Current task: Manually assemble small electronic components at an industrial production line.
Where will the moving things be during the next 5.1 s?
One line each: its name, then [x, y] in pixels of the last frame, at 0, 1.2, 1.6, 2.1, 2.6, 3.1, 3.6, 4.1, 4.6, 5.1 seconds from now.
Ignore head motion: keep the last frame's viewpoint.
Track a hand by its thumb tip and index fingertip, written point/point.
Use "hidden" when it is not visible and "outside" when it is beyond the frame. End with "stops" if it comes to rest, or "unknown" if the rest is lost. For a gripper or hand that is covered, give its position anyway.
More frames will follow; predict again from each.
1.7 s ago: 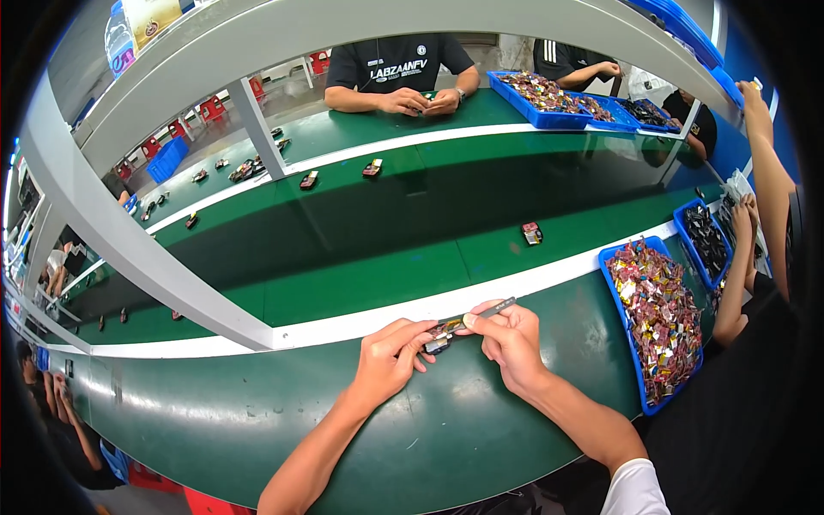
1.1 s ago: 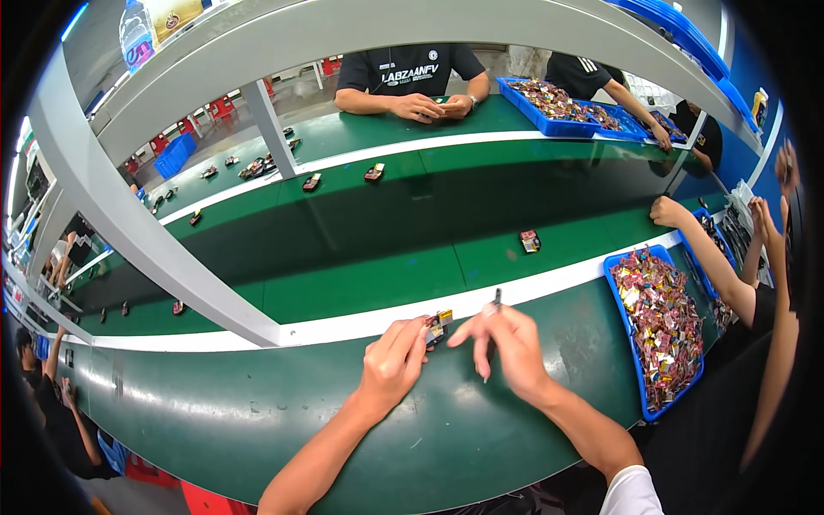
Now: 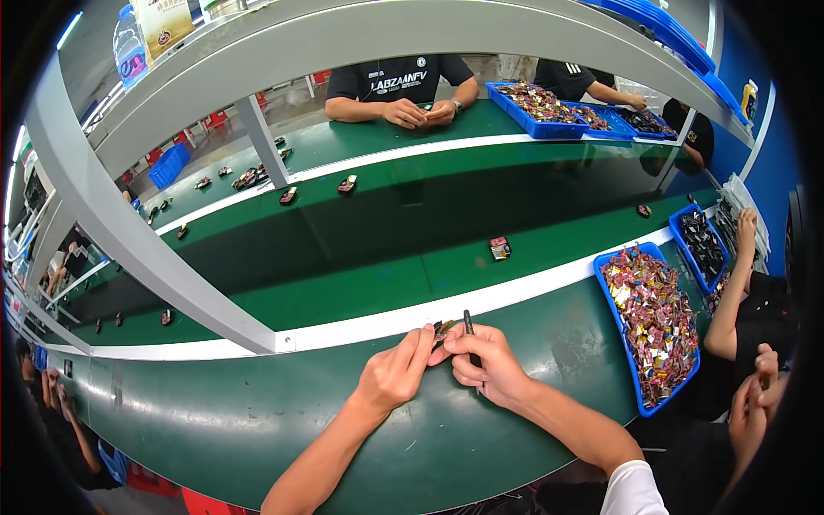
small black electronic module with battery: [442, 333] [438, 329] [436, 332] [435, 338] [434, 339] [435, 340] [432, 348] [420, 341] [413, 338] [421, 339]
left hand: [420, 345]/[425, 326] [418, 339]/[424, 323] [408, 341]/[416, 324] [412, 346]/[419, 330] [422, 340]/[424, 326] [421, 342]/[423, 327] [421, 344]/[425, 331] [408, 334]/[412, 329] stops
right hand: [451, 342]/[446, 343] [454, 333]/[454, 353] [453, 331]/[445, 351] [445, 344]/[444, 357] [444, 346]/[441, 353] [440, 346]/[438, 354] [436, 353]/[442, 371] [449, 336]/[444, 353] [476, 304]/[457, 334] [457, 335]/[458, 326]

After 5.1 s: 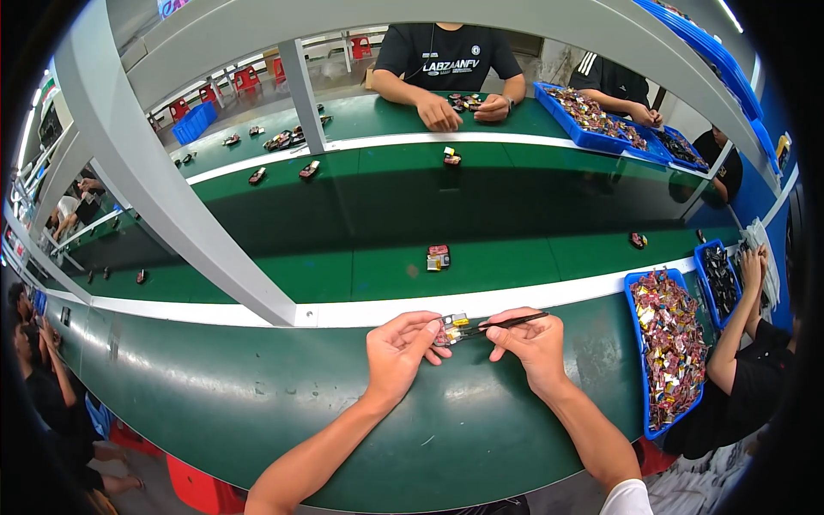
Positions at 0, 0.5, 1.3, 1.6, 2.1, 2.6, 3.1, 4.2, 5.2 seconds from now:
black tweezers: [507, 323] [497, 331] [500, 332] [502, 338] [497, 341] [497, 342] [493, 347] [491, 369] [503, 330]
small black electronic module with battery: [452, 330] [458, 333] [464, 334] [466, 338] [466, 343] [466, 342] [464, 339] [485, 349] [448, 272]
small black electronic module with battery: [438, 257] [438, 257] [438, 257] [438, 257] [438, 257] [438, 257] [438, 257] [438, 257] [346, 271]
left hand: [436, 325]/[441, 317] [443, 330]/[447, 320] [446, 332]/[451, 321] [445, 334]/[454, 322] [448, 336]/[457, 327] [449, 336]/[456, 327] [447, 333]/[453, 325] [453, 338]/[447, 327] [350, 243]/[345, 237]
right hand: [490, 331]/[491, 322] [480, 341]/[482, 331] [481, 340]/[484, 333] [480, 343]/[484, 339] [475, 349]/[480, 342] [475, 347]/[479, 341] [474, 352]/[480, 347] [472, 363]/[469, 361] [484, 333]/[490, 324]

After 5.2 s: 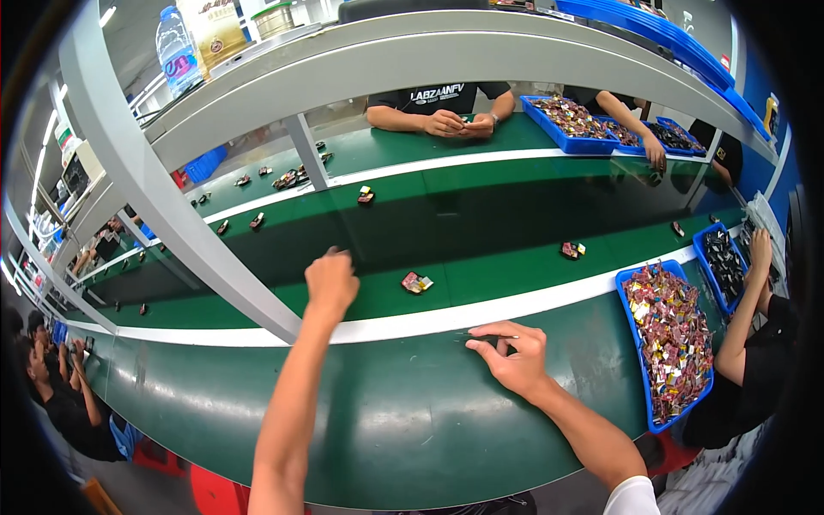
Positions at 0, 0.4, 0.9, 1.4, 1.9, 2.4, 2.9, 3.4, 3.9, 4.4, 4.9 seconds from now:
small black electronic module with battery: [336, 296] [326, 300] [438, 332] [447, 332] [449, 331] [450, 330] [450, 330] [451, 335] stops
left hand: [353, 269]/[349, 264] [318, 283]/[323, 277] [428, 324]/[430, 323] [445, 335]/[448, 328] [450, 336]/[450, 326] [450, 337]/[450, 325] [449, 336]/[450, 323] [448, 337]/[457, 327] stops

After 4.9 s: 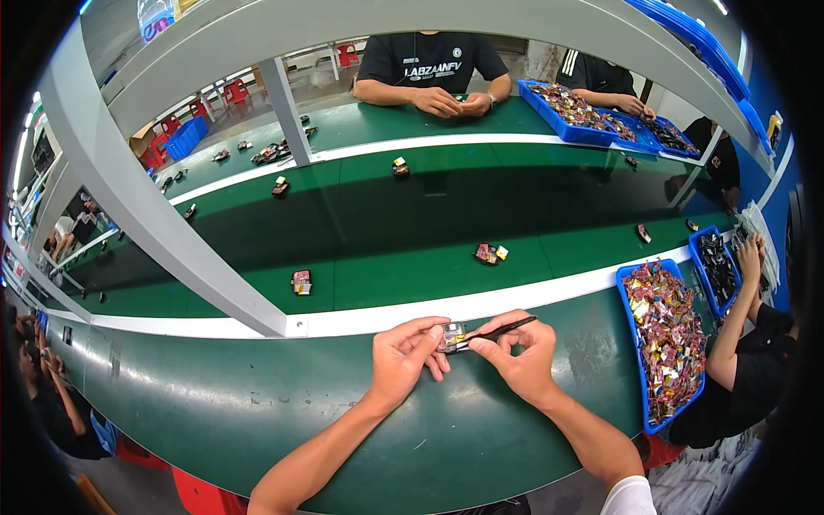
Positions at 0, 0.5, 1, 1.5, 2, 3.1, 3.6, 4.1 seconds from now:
black tweezers: [494, 333] [493, 342] [489, 358] [482, 352] [501, 325] [495, 325] stops
small black electronic module with battery: [453, 337] [451, 337] [458, 337] [464, 338] [358, 226] [329, 269] stops
small black electronic module with battery: [489, 254] [489, 254] [489, 254] [489, 254] [489, 254] [464, 343] stops
left hand: [439, 330]/[450, 323] [440, 331]/[450, 321] [447, 334]/[451, 322] [446, 329]/[446, 322] [379, 234]/[370, 231] [446, 329]/[445, 324] [448, 329]/[445, 322] [454, 336]/[450, 326]
right hand: [474, 341]/[484, 333] [470, 348]/[480, 353] [468, 352]/[469, 354] [465, 349]/[467, 349] [478, 329]/[486, 321] [476, 332]/[484, 325] stops

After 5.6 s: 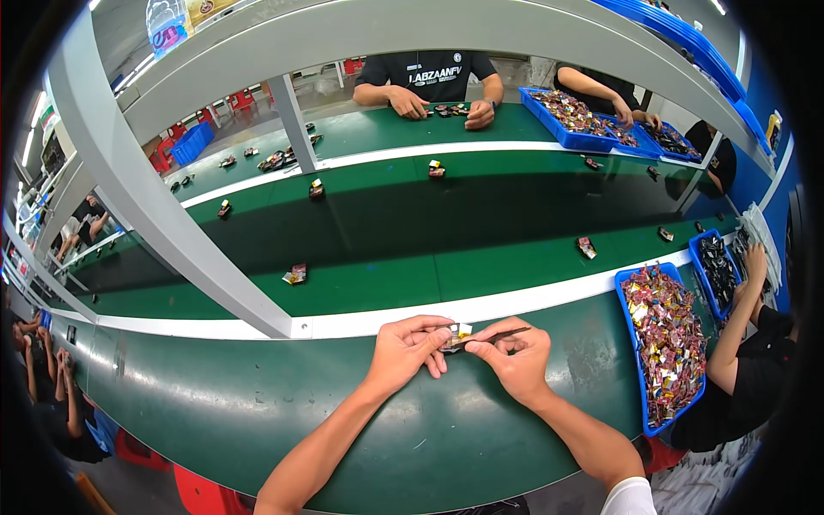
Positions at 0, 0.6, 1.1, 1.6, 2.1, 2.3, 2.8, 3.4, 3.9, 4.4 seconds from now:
black tweezers: [491, 339] [490, 339] [488, 340] [484, 343] [477, 359] [476, 359] [473, 360] [485, 344] [490, 324] [477, 324]
small black electronic module with battery: [456, 337] [456, 341] [453, 340] [455, 340] [451, 342] [449, 342] [443, 342] [374, 272] [335, 280] [335, 280]
left hand: [447, 330]/[452, 323] [447, 332]/[452, 327] [446, 330]/[451, 326] [448, 332]/[452, 326] [449, 335]/[450, 330] [446, 334]/[447, 330] [444, 336]/[446, 330] [377, 265]/[375, 265] [471, 255]/[470, 255] [508, 254]/[498, 247]
right hand: [471, 342]/[479, 338] [471, 344]/[479, 340] [469, 346]/[477, 339] [467, 350]/[475, 343] [464, 355]/[465, 355] [459, 357]/[464, 355] [458, 357]/[462, 356] [464, 341]/[472, 339] [474, 327]/[483, 322] [470, 328]/[478, 329]

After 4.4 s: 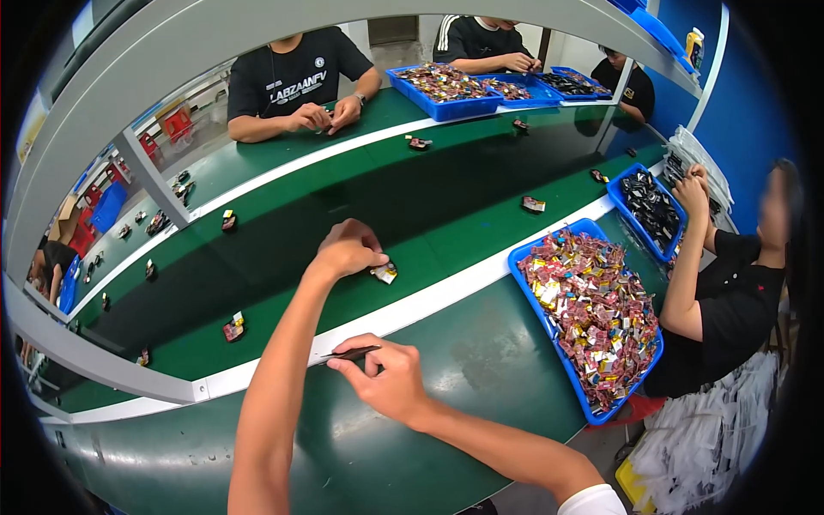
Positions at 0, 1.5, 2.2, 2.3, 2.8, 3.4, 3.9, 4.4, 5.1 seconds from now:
black tweezers: [345, 354] [355, 388] [352, 389] [353, 382] [353, 378] [358, 376] [355, 385] [353, 386] [353, 393]
small black electronic module with battery: [382, 269] [227, 421] [234, 420] stops
left hand: [382, 260]/[371, 254] [305, 393]/[305, 381] [308, 394]/[308, 381] [307, 395]/[309, 381] [311, 397]/[310, 382] [308, 396]/[310, 382] stops
right hand: [338, 361]/[349, 359] [341, 396]/[346, 385] [338, 398]/[343, 387] [339, 394]/[344, 383] [338, 389]/[343, 381] [343, 391]/[345, 381] [337, 397]/[341, 388] stops

